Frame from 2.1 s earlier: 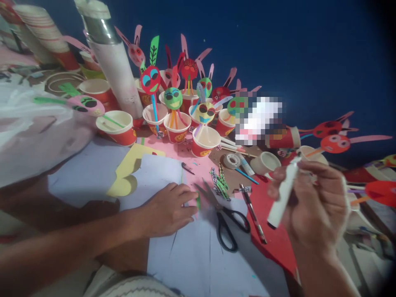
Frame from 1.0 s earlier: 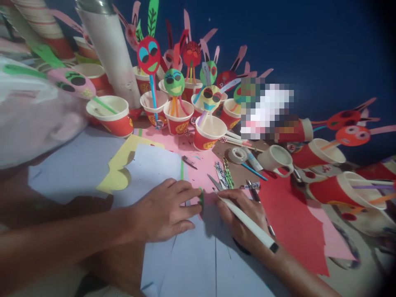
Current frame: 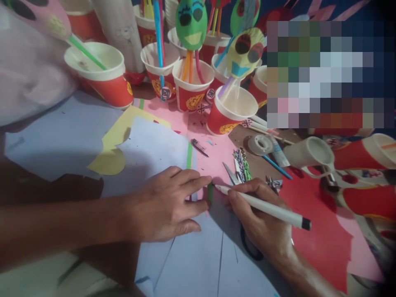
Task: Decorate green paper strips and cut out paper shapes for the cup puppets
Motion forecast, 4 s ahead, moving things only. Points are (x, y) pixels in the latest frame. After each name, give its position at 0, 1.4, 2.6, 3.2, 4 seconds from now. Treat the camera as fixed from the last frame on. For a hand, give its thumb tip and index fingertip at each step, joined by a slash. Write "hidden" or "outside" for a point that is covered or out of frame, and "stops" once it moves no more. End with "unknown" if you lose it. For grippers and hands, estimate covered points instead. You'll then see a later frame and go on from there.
white marker with black end: (262, 205) (260, 220) (267, 221) (267, 218) (264, 204)
left hand: (201, 226)/(206, 207) (201, 226)/(202, 209) (199, 214)/(203, 207) stops
right hand: (230, 189)/(233, 196) (228, 201)/(233, 212) (235, 203)/(234, 198) (230, 200)/(231, 201) (237, 194)/(238, 194)

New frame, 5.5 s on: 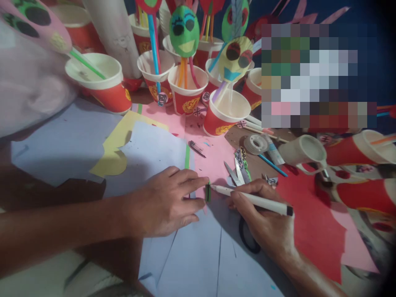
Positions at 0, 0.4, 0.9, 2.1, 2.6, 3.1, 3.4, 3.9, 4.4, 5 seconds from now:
white marker with black end: (252, 199) (253, 200) (253, 203) (262, 196) (254, 202) (254, 202) (256, 203) (256, 207) (256, 205) (261, 208)
left hand: (198, 215)/(202, 206) (198, 215)/(202, 207) (198, 215)/(202, 206) (207, 225)/(210, 198) (201, 221)/(206, 202) stops
right hand: (232, 191)/(235, 197) (232, 190)/(235, 196) (232, 194)/(235, 201) (243, 185)/(246, 194) (235, 193)/(238, 201) (233, 193)/(237, 201) (235, 193)/(239, 201) (235, 196)/(239, 205) (234, 196)/(238, 204) (239, 198)/(243, 207)

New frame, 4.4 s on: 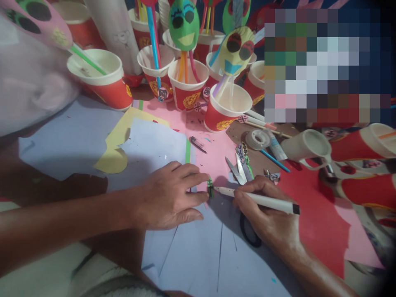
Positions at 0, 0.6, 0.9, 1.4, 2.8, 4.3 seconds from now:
white marker with black end: (257, 199) (262, 202) (258, 204) (258, 202) (256, 204) (290, 196)
right hand: (235, 190)/(239, 198) (240, 192)/(244, 201) (236, 194)/(240, 202) (237, 193)/(241, 202) (234, 194)/(240, 206) (266, 183)/(259, 178)

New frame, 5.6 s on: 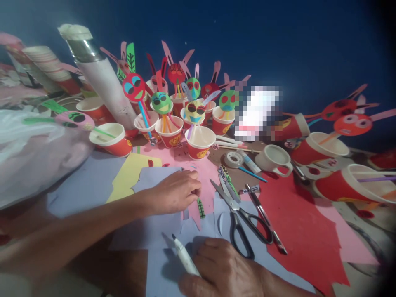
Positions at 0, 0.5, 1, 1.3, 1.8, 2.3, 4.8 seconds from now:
white marker with black end: (186, 258) (187, 258) (186, 261) (186, 265) (186, 266) (190, 254) (272, 207)
short green paper strip: (200, 208) (204, 199) (202, 182) stops
light blue paper sheet: (152, 214) (152, 214) (152, 214) (151, 210) (118, 214) (122, 214) (122, 214)
pink paper sheet: (202, 180) (202, 180) (202, 180) (202, 180) (202, 180) (202, 180) (184, 188)
left hand: (191, 193)/(193, 200) (193, 188)/(192, 195) (196, 183)/(201, 182) (181, 218)/(190, 206) (169, 193)/(168, 195) (186, 222)/(179, 213) (180, 178)/(180, 185)
right hand: (189, 274)/(186, 284) (191, 276)/(186, 284) (190, 275)/(188, 286) (189, 278)/(190, 289) (191, 278)/(186, 286) (197, 277)/(191, 283) (281, 215)/(269, 200)

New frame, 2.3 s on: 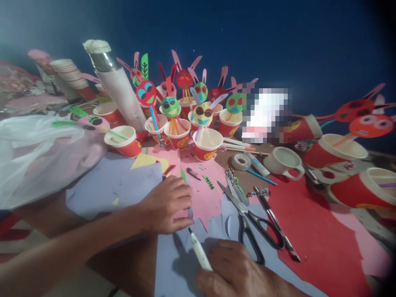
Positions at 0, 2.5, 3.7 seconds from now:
white marker with black end: (200, 252) (283, 210) (287, 210)
pink paper sheet: (198, 188) (192, 189) (185, 190)
left hand: (194, 222)/(187, 213) (188, 179)/(188, 186) (190, 142)/(191, 146)
right hand: (206, 276)/(200, 283) (293, 220)/(280, 204) (241, 225)/(229, 227)

